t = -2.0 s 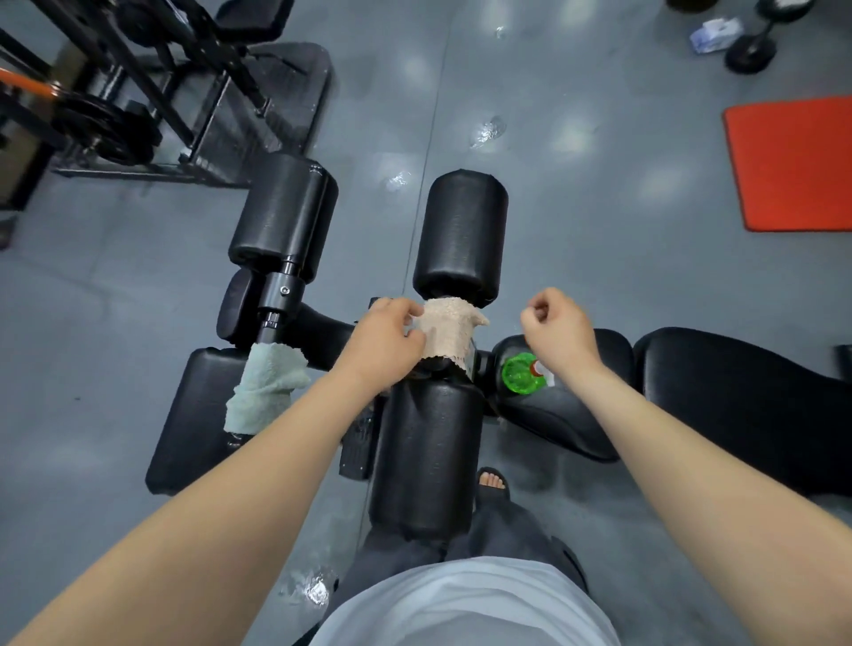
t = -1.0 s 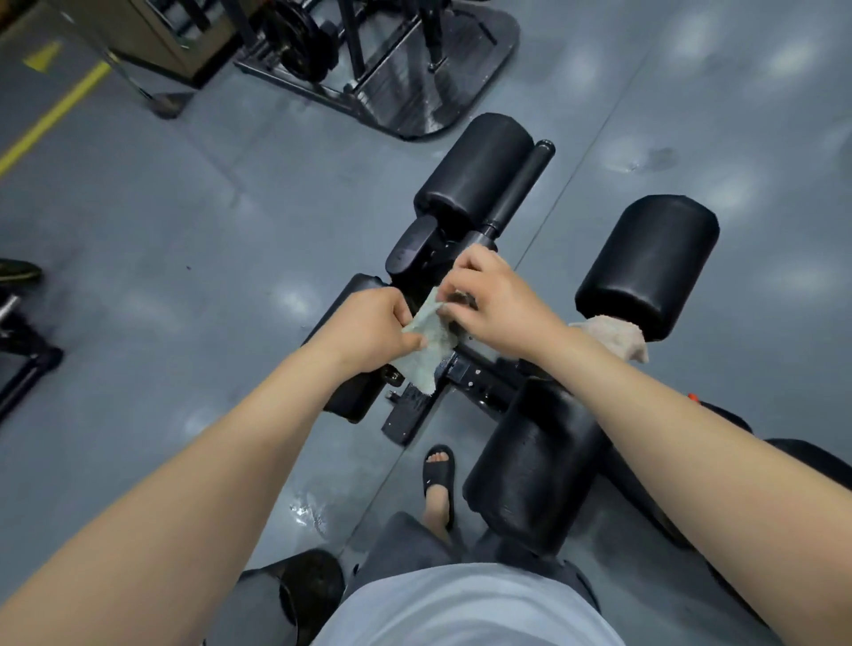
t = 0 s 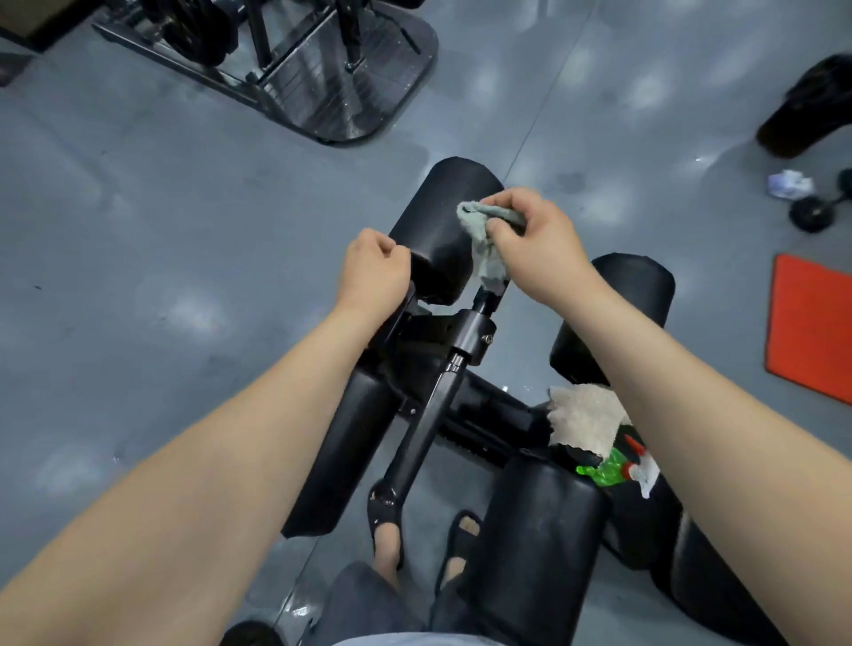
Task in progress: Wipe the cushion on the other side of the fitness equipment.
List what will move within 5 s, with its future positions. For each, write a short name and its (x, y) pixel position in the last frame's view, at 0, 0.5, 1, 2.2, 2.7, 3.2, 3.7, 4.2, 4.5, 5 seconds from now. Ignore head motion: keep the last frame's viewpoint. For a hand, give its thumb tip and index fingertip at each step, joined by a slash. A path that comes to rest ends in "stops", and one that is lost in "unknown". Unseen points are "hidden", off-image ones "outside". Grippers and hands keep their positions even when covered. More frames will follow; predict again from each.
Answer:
pale green cleaning cloth: (485, 237) (496, 177) (499, 172) (456, 188) (429, 233) (434, 229) (411, 253) (439, 224) (423, 226) (436, 210)
left hand: (392, 251)/(395, 254) (384, 243)/(379, 264) (396, 242)/(379, 257) (397, 243)/(383, 258) (393, 243)/(382, 258) (382, 250)/(380, 257) (371, 261)/(378, 254) (374, 254)/(378, 257) (372, 255)/(377, 255) (378, 250)/(376, 259)
right hand: (499, 220)/(482, 211) (504, 166)/(499, 158) (515, 161)/(507, 156) (470, 184)/(476, 195) (445, 235)/(428, 231) (444, 228)/(437, 224) (422, 251)/(408, 247) (439, 204)/(436, 199) (421, 228)/(428, 210) (450, 203)/(450, 187)

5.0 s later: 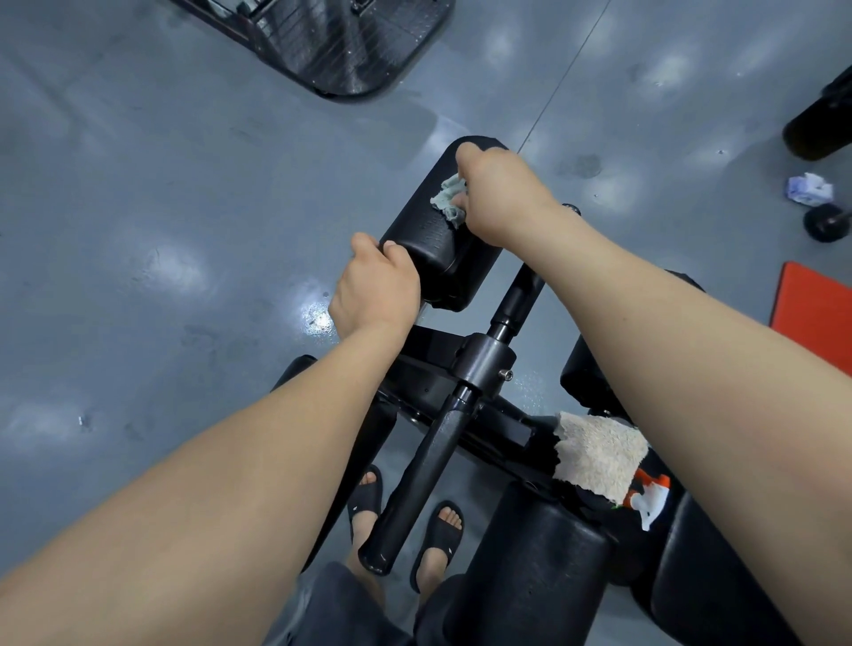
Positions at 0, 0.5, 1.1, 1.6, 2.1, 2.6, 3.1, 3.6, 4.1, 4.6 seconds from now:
pale green cleaning cloth: (450, 200) (487, 161) (487, 176) (505, 142) (499, 148) (491, 165) (469, 211) (440, 238) (436, 235) (469, 190)
left hand: (377, 245)/(373, 254) (384, 239)/(382, 257) (391, 242)/(385, 256) (404, 243)/(389, 251) (403, 244)/(389, 252) (379, 247)/(376, 247) stops
right hand: (468, 194)/(470, 174) (510, 160)/(510, 136) (496, 175)/(499, 164) (511, 147)/(509, 149) (517, 149)/(512, 164) (501, 176)/(500, 182) (474, 224)/(484, 222) (449, 250)/(457, 255) (440, 230)/(440, 237) (490, 187)/(476, 181)

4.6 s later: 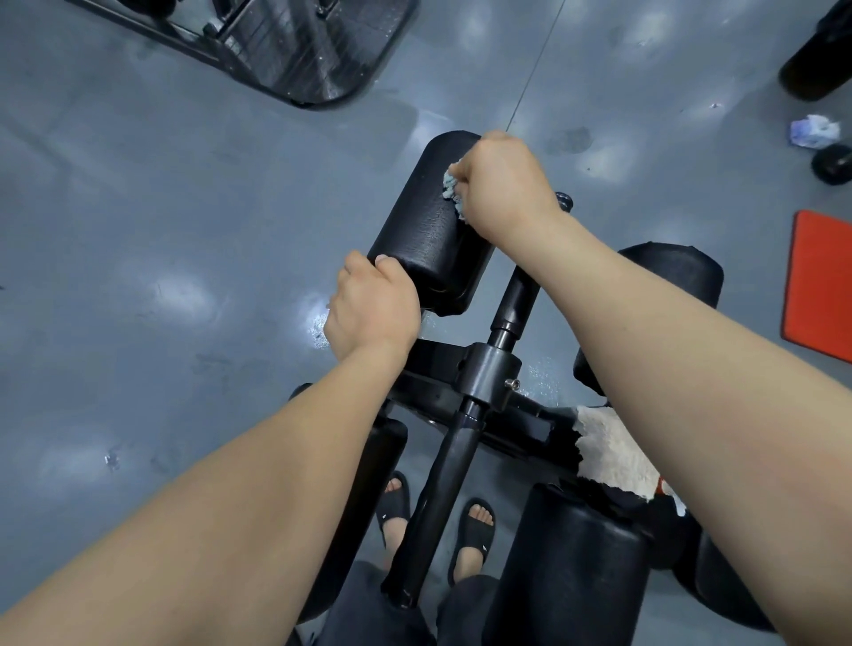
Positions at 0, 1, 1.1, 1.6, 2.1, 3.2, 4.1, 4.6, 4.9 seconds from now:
pale green cleaning cloth: (453, 189) (458, 154) (455, 162) (430, 217) (417, 262) (476, 151) (446, 202) (420, 253) (428, 269)
right hand: (474, 183)/(459, 178) (501, 170)/(472, 179) (497, 177)/(466, 185) (471, 229)/(427, 237) (441, 272)/(450, 283) (497, 138)/(475, 129) (470, 192)/(431, 193) (440, 238)/(402, 236) (449, 258)/(427, 261)

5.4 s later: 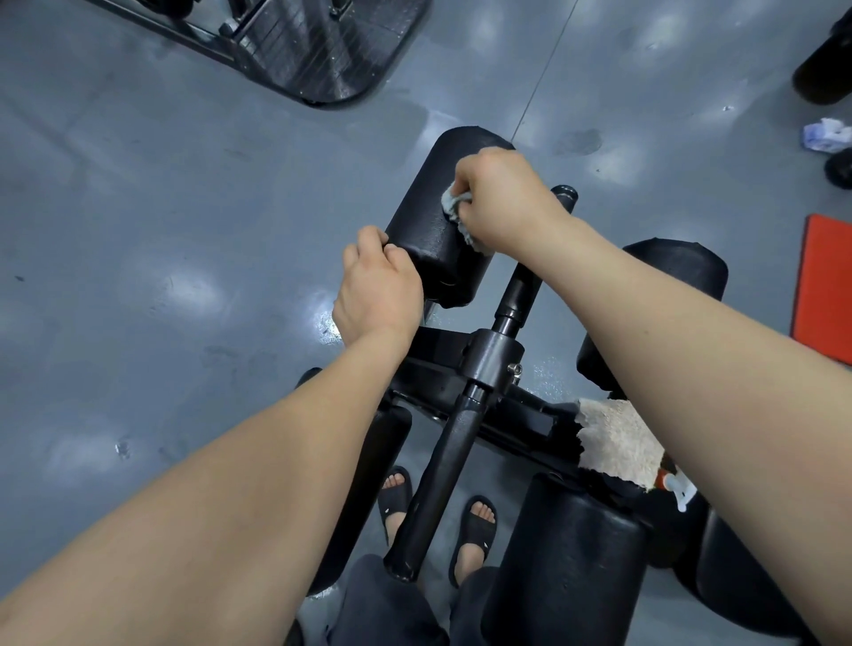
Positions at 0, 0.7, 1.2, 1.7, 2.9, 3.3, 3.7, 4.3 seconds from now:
pale green cleaning cloth: (457, 210) (472, 135) (457, 183) (444, 244) (469, 187) (465, 188) (483, 136) (459, 181)
right hand: (485, 198)/(465, 201) (497, 140)/(468, 127) (482, 183)/(461, 171) (461, 230)/(440, 220) (498, 175)/(480, 157) (482, 190)/(473, 169) (514, 137)/(498, 124) (489, 185)/(478, 189)

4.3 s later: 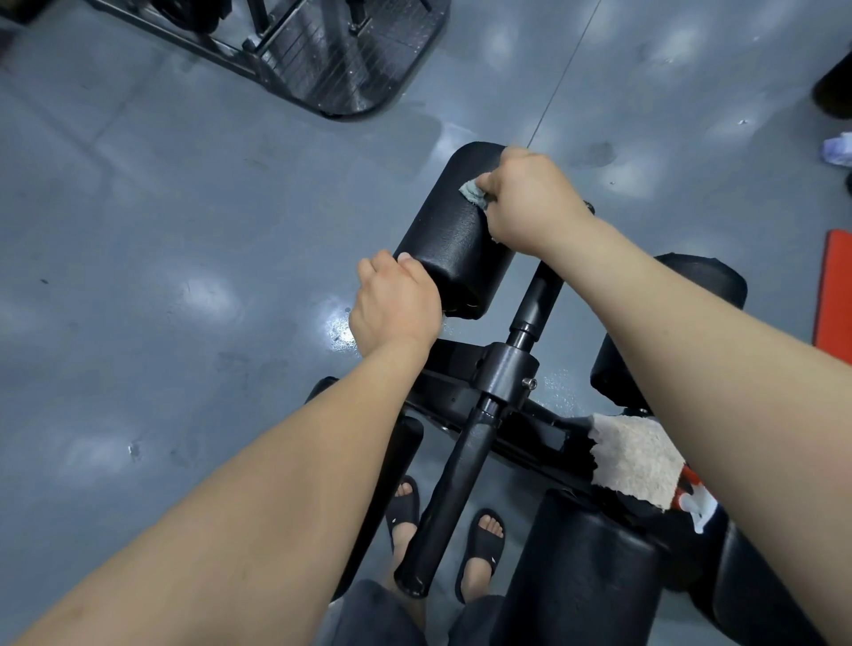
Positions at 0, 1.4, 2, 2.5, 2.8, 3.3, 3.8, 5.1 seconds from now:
pale green cleaning cloth: (475, 194) (510, 173) (493, 171) (472, 215) (462, 248) (454, 274) (450, 248) (482, 172)
right hand: (505, 199)/(493, 203) (534, 176)/(528, 187) (519, 179)/(506, 180) (501, 221)/(494, 224) (490, 252)/(480, 259) (473, 268)/(445, 261) (470, 250)/(457, 251) (491, 158)/(488, 158)

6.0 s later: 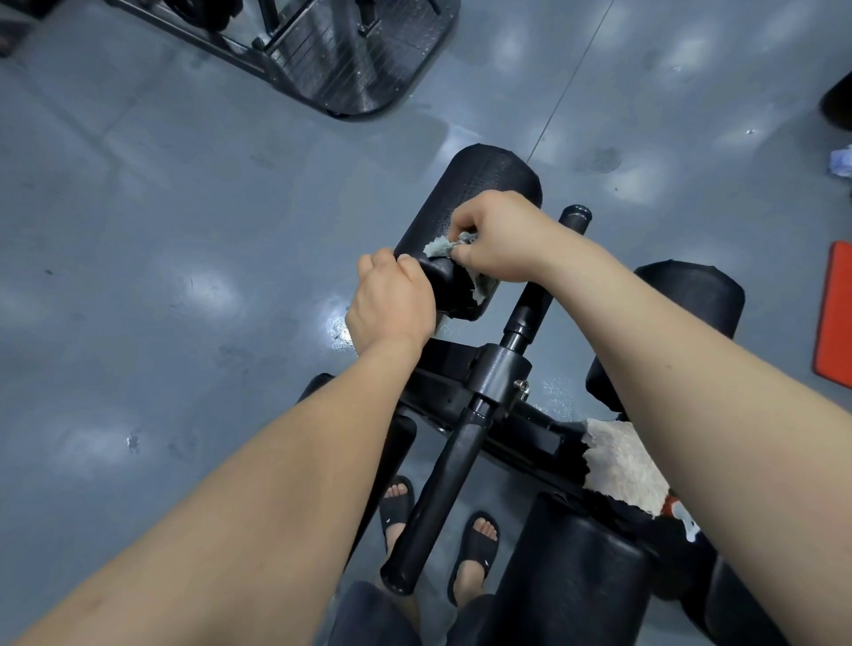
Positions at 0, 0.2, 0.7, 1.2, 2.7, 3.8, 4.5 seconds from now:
pale green cleaning cloth: (450, 249) (450, 266) (451, 242) (450, 236) (468, 197) (453, 235) (441, 257)
left hand: (391, 258)/(392, 263) (389, 259)/(391, 263) (391, 260)/(392, 267) (395, 258)/(393, 265) (397, 260)/(395, 266) (434, 281)/(407, 277) (434, 286)/(402, 274)
right hand: (460, 243)/(456, 244) (461, 262)/(456, 263) (458, 259)/(451, 228) (448, 244)/(461, 221) (500, 207)/(484, 201) (480, 227)/(459, 226) (459, 255)/(426, 247)

